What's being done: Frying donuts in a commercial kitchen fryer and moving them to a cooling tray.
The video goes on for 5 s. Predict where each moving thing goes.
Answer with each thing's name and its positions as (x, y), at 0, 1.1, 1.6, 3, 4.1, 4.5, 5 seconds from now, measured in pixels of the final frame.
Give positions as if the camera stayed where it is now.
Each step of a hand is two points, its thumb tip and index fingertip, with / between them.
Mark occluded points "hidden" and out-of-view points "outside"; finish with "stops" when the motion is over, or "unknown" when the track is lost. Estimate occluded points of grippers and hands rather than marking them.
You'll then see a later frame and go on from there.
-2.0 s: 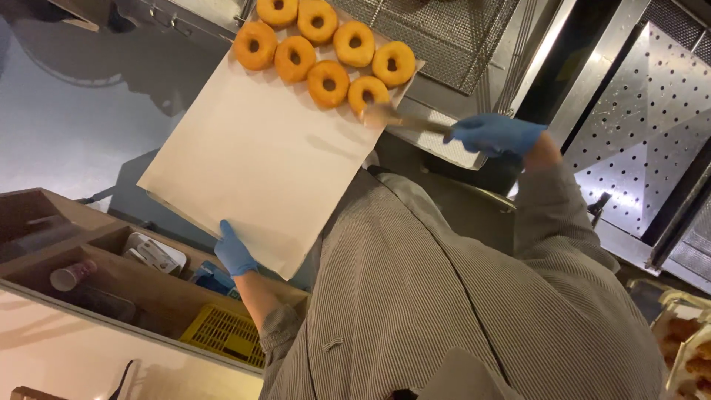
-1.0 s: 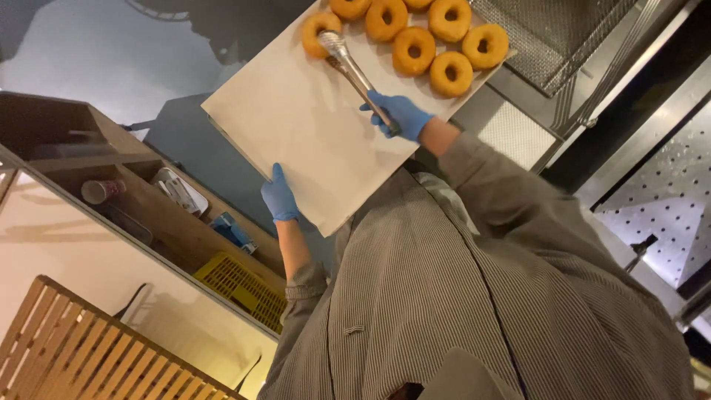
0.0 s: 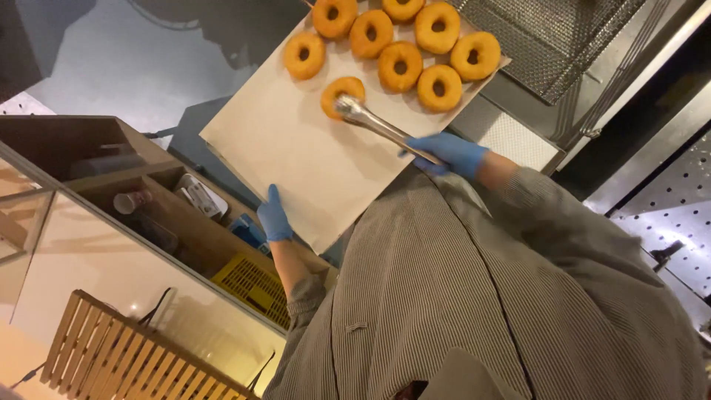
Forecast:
metal tongs: (387, 131) (499, 54) (514, 29) (468, 147) (322, 115) outside outside
golden ring donut: (343, 98) (337, 74) (339, 74) (338, 73) (339, 68) (338, 74) (336, 75)
golden ring donut: hidden (435, 21) (370, 106) (367, 103) (371, 96) (369, 103) (367, 105)
left hand: (270, 184)/(281, 189) (269, 187)/(281, 195) (271, 187)/(279, 190) (272, 188)/(284, 203) (275, 185)/(283, 189) (273, 189)/(285, 198) (270, 191)/(277, 193)
right hand: (409, 141)/(401, 156) (526, 71)/(508, 87) (525, 50)/(518, 71) (504, 157)/(494, 174) (344, 126)/(344, 142) outside outside

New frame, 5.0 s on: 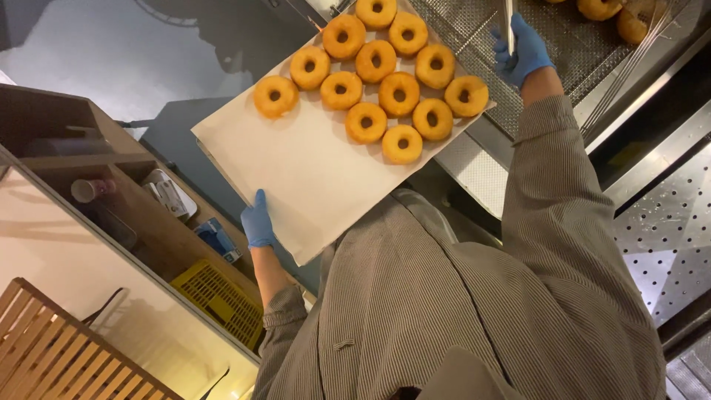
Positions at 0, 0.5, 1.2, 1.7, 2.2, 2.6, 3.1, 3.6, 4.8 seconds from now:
metal tongs: (509, 17) (405, 114) (514, 18) (398, 157) (405, 162) (496, 1) (424, 155) (415, 144) (354, 149)
golden ring donut: hidden (362, 67) (313, 120) (315, 118) (313, 120) (311, 122) (312, 118) (311, 120) (303, 126)
golden ring donut: hidden hidden hidden (348, 134) (340, 149) (338, 152) (338, 147) (337, 148) (336, 153)
golden ring donut: hidden hidden hidden hidden hidden hidden (369, 125) (371, 171) (370, 173)
right hand: (517, 13)/(496, 31) (441, 135)/(431, 141) (523, 16)/(498, 36) (427, 166)/(422, 181) (441, 167)/(437, 174) outside/(483, 13) (460, 163)/(456, 182) (444, 177)/(449, 167) (394, 188)/(385, 182)

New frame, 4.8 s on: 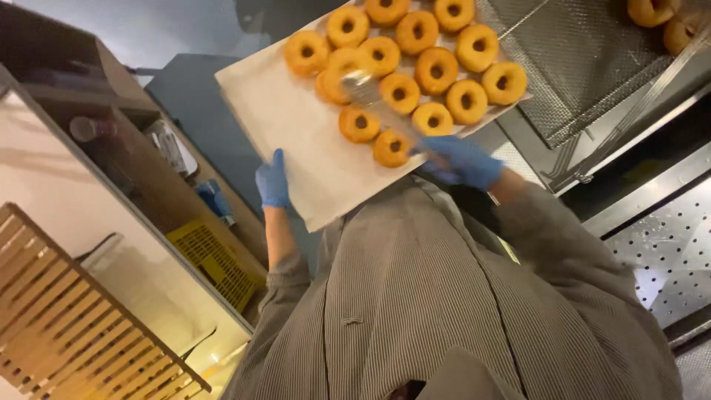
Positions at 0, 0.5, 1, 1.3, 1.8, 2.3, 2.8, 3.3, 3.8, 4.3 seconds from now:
metal tongs: (389, 114) (431, 43) (595, 7) (572, 53) outside outside (413, 123) (385, 124) outside (399, 162)
golden ring donut: (348, 72) (273, 76) (270, 80) (272, 81) (273, 84) (271, 88) (275, 84) (276, 82) (270, 92) (274, 85)
golden ring donut: hidden hidden hidden hidden hidden hidden (355, 86) (308, 112) (300, 123) (307, 114)
left hand: (277, 150)/(281, 161) (279, 148)/(280, 163) (275, 151)/(281, 163) (278, 153)/(282, 161) (280, 155)/(284, 169) (280, 159)/(277, 165) (280, 155)/(282, 172) (282, 156)/(288, 174) (274, 164)/(280, 172) (278, 157)/(285, 169)
right hand: (424, 161)/(414, 155) (456, 69)/(440, 80) outside/(579, 12) (580, 70)/(549, 82) (561, 2)/(537, 18) outside (438, 140)/(428, 155) (431, 159)/(418, 155) outside (435, 165)/(432, 185)

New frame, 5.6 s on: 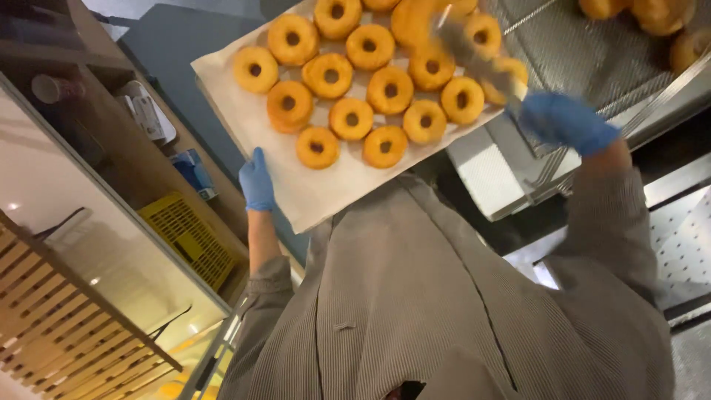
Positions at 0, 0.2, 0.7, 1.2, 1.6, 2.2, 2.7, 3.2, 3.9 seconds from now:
metal tongs: (480, 67) (412, 195) (563, 152) (655, 83) (596, 109) (421, 130) (279, 131) (343, 142) outside
golden ring donut: (422, 22) (361, 174) (353, 170) (344, 169) (343, 170) (354, 168) (352, 170) (356, 165) (356, 172)
golden ring donut: hidden hidden hidden hidden (652, 71) (392, 44) (216, 102) (275, 130) (274, 140)
left hand: (258, 149)/(267, 169) (258, 149)/(266, 172) (261, 149)/(272, 166) (257, 150)/(268, 154) (255, 150)/(264, 153) (259, 152)/(267, 160) (260, 148)/(265, 151) (260, 153)/(266, 152) (267, 170)/(256, 143)
right hand: (523, 106)/(530, 126) (446, 206)/(447, 224) (568, 167)/(544, 174) (652, 88)/(619, 87) (588, 120)/(563, 118) (439, 166)/(425, 175) (302, 143)/(300, 158) (389, 161)/(387, 164) outside

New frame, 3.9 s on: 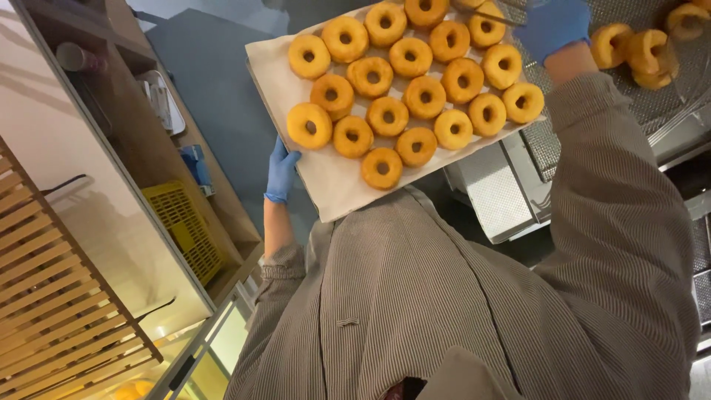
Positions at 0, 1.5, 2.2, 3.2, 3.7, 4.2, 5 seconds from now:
metal tongs: (494, 11) (339, 63) (338, 67) (331, 118) (612, 132) (605, 124) (551, 147)
golden ring donut: (416, 147) (415, 145) (415, 144) (425, 135) (406, 147) (403, 146) (409, 146)
golden ring donut: (309, 127) (308, 124) (282, 75) (279, 70) (273, 72) stops
right hand: (519, 23)/(537, 9) (374, 81)/(384, 60) (367, 88)/(364, 94) (354, 137)/(369, 127) (606, 144)/(580, 146) (599, 139)/(579, 143) (554, 168)/(539, 167)

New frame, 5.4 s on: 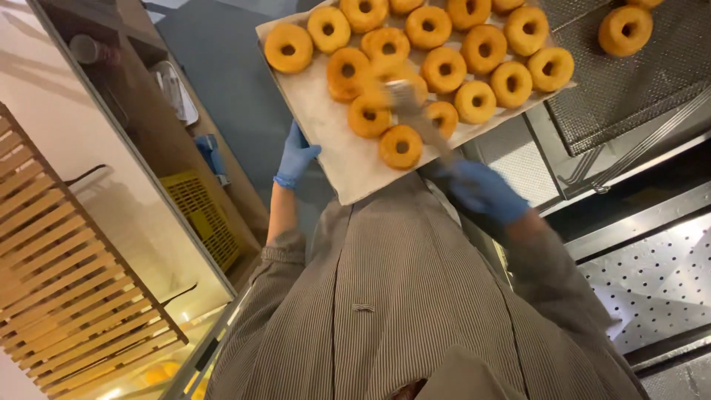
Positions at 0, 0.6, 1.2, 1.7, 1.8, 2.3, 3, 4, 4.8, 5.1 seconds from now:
paper-lined tray: (409, 64) (408, 61) (411, 56) (405, 61) (401, 59) (408, 62) (408, 67) (405, 61) (395, 74) (397, 73)
metal tongs: (428, 131) (440, 101) (622, 98) (615, 92) (576, 107) (379, 161) (417, 124) (622, 15) outside outside
golden ring donut: outside outside outside outside outside hidden hidden outside (394, 1) (395, 0)
golden ring donut: (428, 27) (430, 23) (430, 23) (426, 25) (422, 28) (430, 23) (427, 28) (425, 25) (415, 40) (415, 41)
golden ring donut: (444, 69) (447, 67) (441, 67) (438, 70) (436, 73) (444, 66) (445, 65) (442, 67) (431, 83) (431, 84)
golden ring donut: (475, 101) (474, 99) (471, 101) (469, 102) (467, 104) (475, 99) (473, 96) (469, 101) (458, 116) (457, 116)
golden ring donut: (364, 9) (364, 4) (366, 4) (362, 6) (357, 10) hidden hidden (360, 5) (352, 20) (353, 19)
golden ring donut: (387, 47) (384, 45) (386, 45) (383, 48) (380, 52) (388, 43) (385, 44) (382, 48) (372, 63) (373, 63)
golden ring donut: (400, 93) (402, 91) (400, 91) (399, 93) (397, 96) (406, 88) (407, 84) (401, 89) (390, 104) (390, 104)
golden ring donut: (440, 119) (431, 124) (431, 121) (429, 124) (428, 126) (436, 119) (436, 120) (429, 123) (418, 138) (418, 138)
golden ring donut: (328, 29) (328, 27) (330, 27) (327, 28) (322, 33) (329, 25) (325, 29) (325, 28) (317, 43) (318, 41)
golden ring donut: (349, 73) (350, 69) (349, 69) (345, 73) (344, 75) (352, 66) (349, 67) (344, 71) (336, 87) (336, 86)
golden ring donut: (369, 116) (368, 113) (363, 115) (362, 117) (360, 119) (370, 109) (374, 109) (365, 113) (356, 129) (357, 127)
golden ring donut: (401, 147) (399, 145) (394, 147) (393, 148) (393, 150) (401, 142) (399, 145) (393, 150) (383, 165) (383, 164)
golden ring donut: (288, 49) (287, 45) (289, 46) (286, 48) (282, 52) (287, 42) (284, 45) (283, 48) (278, 62) (279, 60)
golden ring donut: (394, 83) (309, 90) (309, 91) (306, 93) (303, 96) (311, 86) (308, 88) (304, 91) (297, 106) (297, 104)
golden ring donut: (625, 31) (625, 31) (625, 31) (636, 30) (574, 36) (331, 138) (330, 139) (325, 138) (319, 151) (319, 149)
left hand: (318, 147)/(305, 111) (316, 146)/(311, 120) (314, 145)/(308, 112) (305, 133)/(302, 111) (302, 131)/(300, 117) (304, 121)/(307, 104) (302, 125)/(307, 111) (295, 121)/(302, 119) (289, 134)/(295, 138) (290, 134)/(297, 134)
right hand: (458, 175)/(440, 175) (459, 161)/(451, 151) (630, 117)/(595, 129) (617, 118)/(591, 125) (593, 127)/(574, 145) (405, 173)/(399, 190) (454, 145)/(453, 119) (637, 16)/(601, 36) outside outside

